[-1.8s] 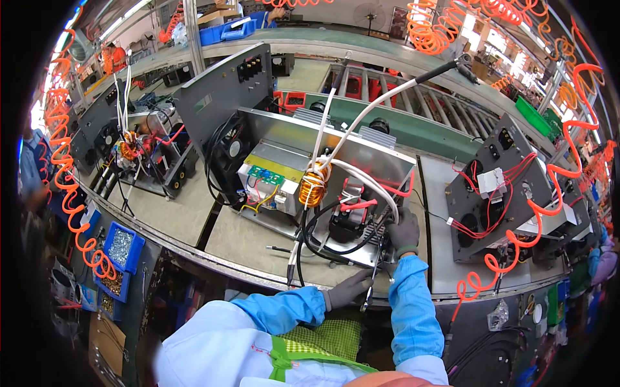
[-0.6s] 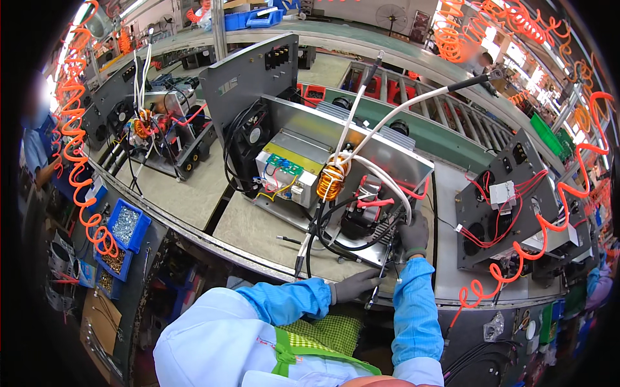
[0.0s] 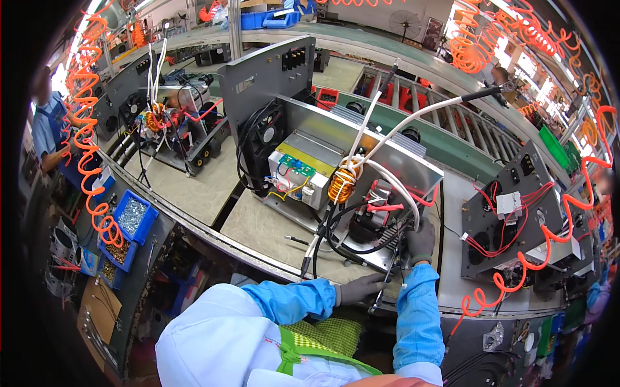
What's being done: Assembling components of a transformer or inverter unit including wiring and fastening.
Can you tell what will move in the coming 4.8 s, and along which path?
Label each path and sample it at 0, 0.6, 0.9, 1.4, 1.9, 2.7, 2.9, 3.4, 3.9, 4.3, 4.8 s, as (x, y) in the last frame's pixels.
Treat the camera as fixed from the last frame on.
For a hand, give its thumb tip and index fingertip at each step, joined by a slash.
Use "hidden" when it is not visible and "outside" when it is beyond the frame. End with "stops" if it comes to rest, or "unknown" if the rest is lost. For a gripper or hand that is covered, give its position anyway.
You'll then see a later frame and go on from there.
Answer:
large silver combination wrench: (386, 282) (383, 285) (386, 270) (360, 292) (143, 255) (144, 261) stops
left hand: (385, 285)/(390, 279) (388, 291)/(393, 283) (389, 278)/(385, 283) (351, 315)/(349, 315) (142, 281)/(138, 270) (188, 265)/(183, 253) (213, 262)/(209, 249) (251, 254)/(250, 243) (268, 248)/(267, 239) stops
right hand: (408, 228)/(417, 220) (408, 225)/(418, 218) (409, 224)/(417, 218) (416, 217)/(420, 213) (413, 215)/(421, 205) (407, 223)/(416, 216) stops

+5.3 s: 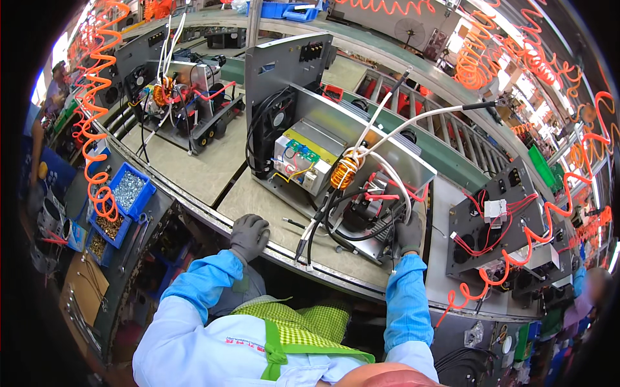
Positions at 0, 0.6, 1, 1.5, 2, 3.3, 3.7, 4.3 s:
flat metal file with reddish handle: hidden hidden hidden hidden hidden (171, 244) (336, 306) (361, 252)
left hand: (266, 233)/(265, 225) (265, 234)/(264, 226) (265, 230)/(265, 222) (242, 251)/(241, 237) (97, 276)/(89, 271) (158, 264)/(163, 260) (315, 289)/(320, 279) (340, 260)/(346, 253)
right hand: (397, 220)/(406, 212) (397, 221)/(405, 214) (399, 216)/(406, 210) (401, 215)/(401, 207) (426, 215)/(429, 208) (261, 307)/(241, 279) (366, 323)/(367, 319) (374, 290)/(379, 292)

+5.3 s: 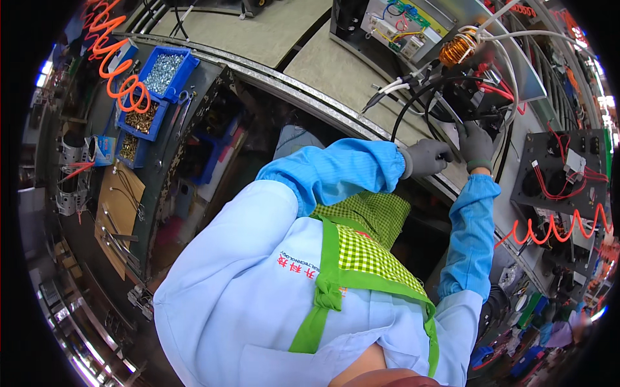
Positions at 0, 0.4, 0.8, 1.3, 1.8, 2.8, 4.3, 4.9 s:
flat metal file with reddish handle: (450, 112) (449, 116) (449, 111) (446, 111) (445, 130) (434, 118) (441, 124) (449, 136)
bunch of black and white cables: (393, 88) (393, 88) (399, 88) (410, 62) (410, 103) stops
left hand: (444, 165)/(449, 157) (448, 155)/(453, 149) (403, 96)/(411, 97) (411, 62)/(416, 65) (449, 169)/(451, 158) (469, 146)/(466, 144) (469, 157)/(472, 156) (467, 161)/(473, 154)
right hand: (459, 125)/(464, 129) (457, 127)/(460, 129) (460, 127)/(463, 128) (456, 124)/(459, 129) (455, 131)/(458, 130) (461, 128)/(461, 124) (463, 133)/(465, 130) (473, 157)/(475, 142)

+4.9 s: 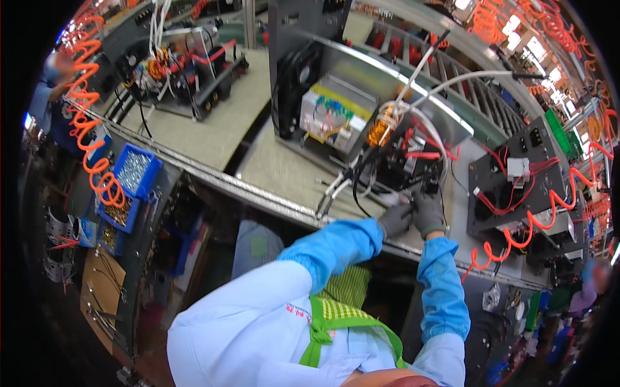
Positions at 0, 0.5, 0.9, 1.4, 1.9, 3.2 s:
left hand: (412, 215)/(417, 207) (411, 215)/(414, 208) (410, 214)/(412, 207) (411, 215)/(413, 209) (412, 216)/(412, 208) (119, 224)/(117, 223)

